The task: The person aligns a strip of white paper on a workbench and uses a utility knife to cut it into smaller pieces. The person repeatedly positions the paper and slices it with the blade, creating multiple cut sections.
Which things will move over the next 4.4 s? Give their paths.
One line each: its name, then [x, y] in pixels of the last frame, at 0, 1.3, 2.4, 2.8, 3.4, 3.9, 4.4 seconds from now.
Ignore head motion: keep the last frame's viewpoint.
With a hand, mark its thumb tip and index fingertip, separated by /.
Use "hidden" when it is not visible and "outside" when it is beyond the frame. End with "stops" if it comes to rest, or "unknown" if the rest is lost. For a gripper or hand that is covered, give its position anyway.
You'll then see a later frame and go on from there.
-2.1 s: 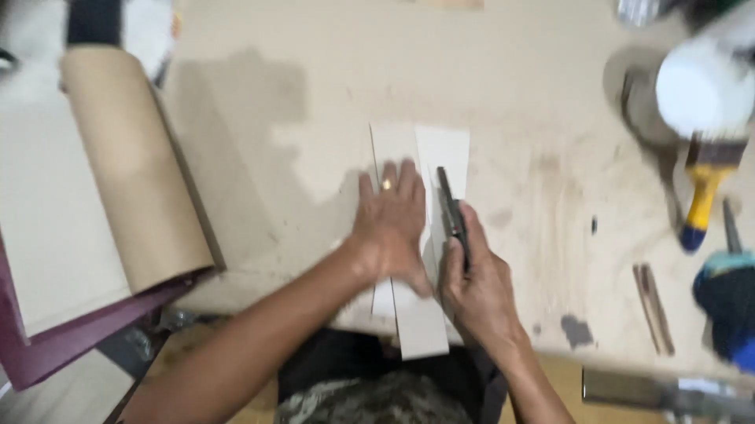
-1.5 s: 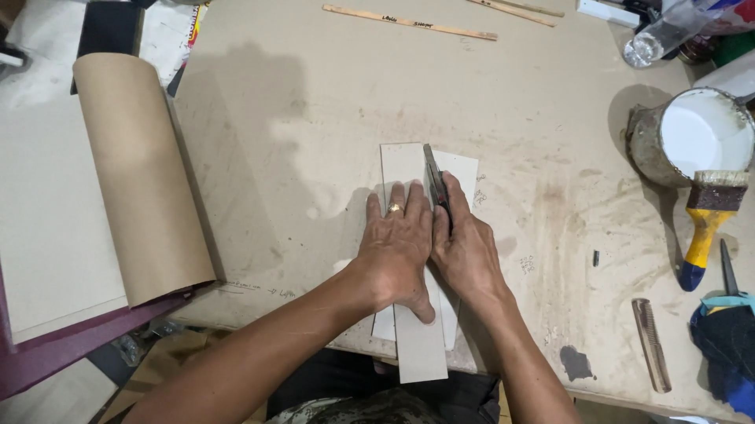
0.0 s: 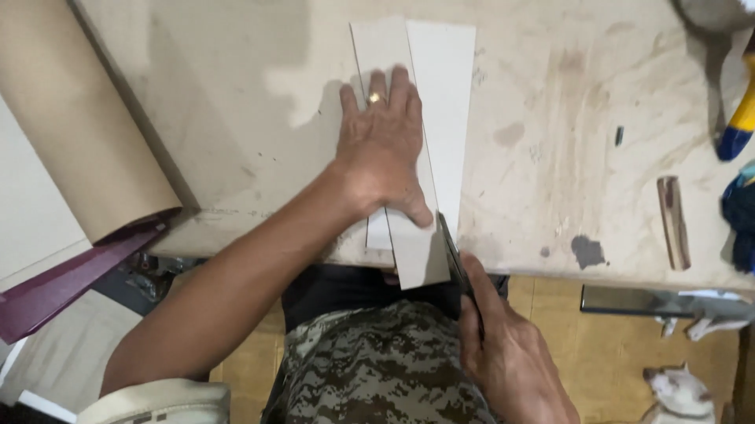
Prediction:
utility knife: [458, 269] [429, 67] [446, 177] [464, 299] [489, 266] [460, 242] [506, 212]
right hand: [461, 311]/[464, 251] [431, 96]/[434, 46] [446, 207]/[452, 153] [464, 344]/[473, 282] [491, 311]/[501, 258] [459, 275]/[469, 225] [500, 250]/[520, 201]

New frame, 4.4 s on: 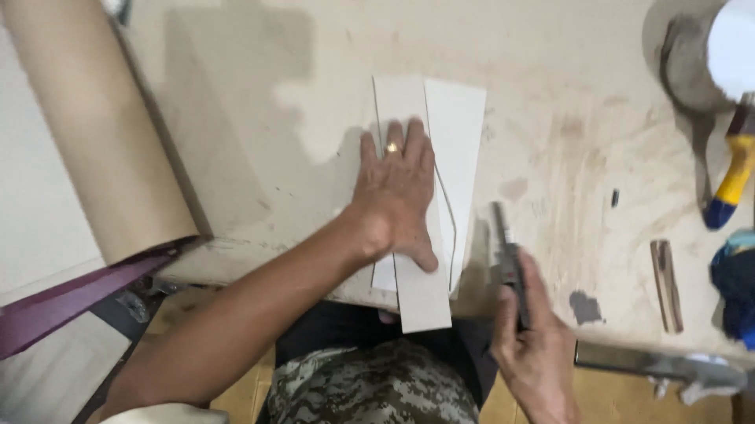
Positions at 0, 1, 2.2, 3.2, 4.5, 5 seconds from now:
utility knife: [510, 259] [433, 117] [493, 226] [457, 302] [482, 301] [455, 279]
left hand: [432, 277]/[430, 138] [431, 271]/[425, 147] [433, 278]/[426, 137] [435, 276]/[429, 152] [427, 279]/[431, 157] [431, 281]/[427, 150]
right hand: [503, 296]/[524, 250] [437, 145]/[442, 105] [496, 261]/[503, 216] [467, 343]/[472, 290] [483, 341]/[495, 296] [457, 314]/[464, 263]

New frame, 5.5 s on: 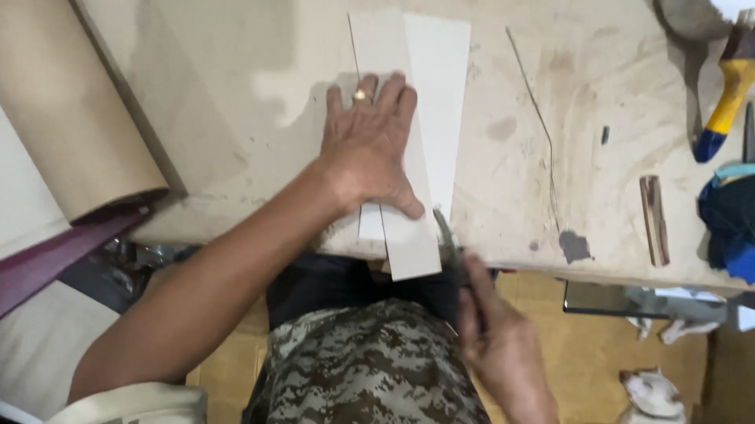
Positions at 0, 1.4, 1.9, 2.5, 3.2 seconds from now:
utility knife: [457, 261] [463, 292] [463, 273] [566, 189] [582, 194]
gray cardboard strip: [396, 146] [397, 150] [398, 150] [336, 132] [290, 144]
left hand: [418, 220]/[411, 95] [417, 232]/[411, 96] [420, 236]/[413, 96] [348, 272]/[339, 197] [343, 233]/[352, 197]
right hand: [461, 303]/[467, 256] [468, 327]/[476, 283] [466, 302]/[474, 262] [568, 203]/[579, 182] [377, 252]/[386, 236]

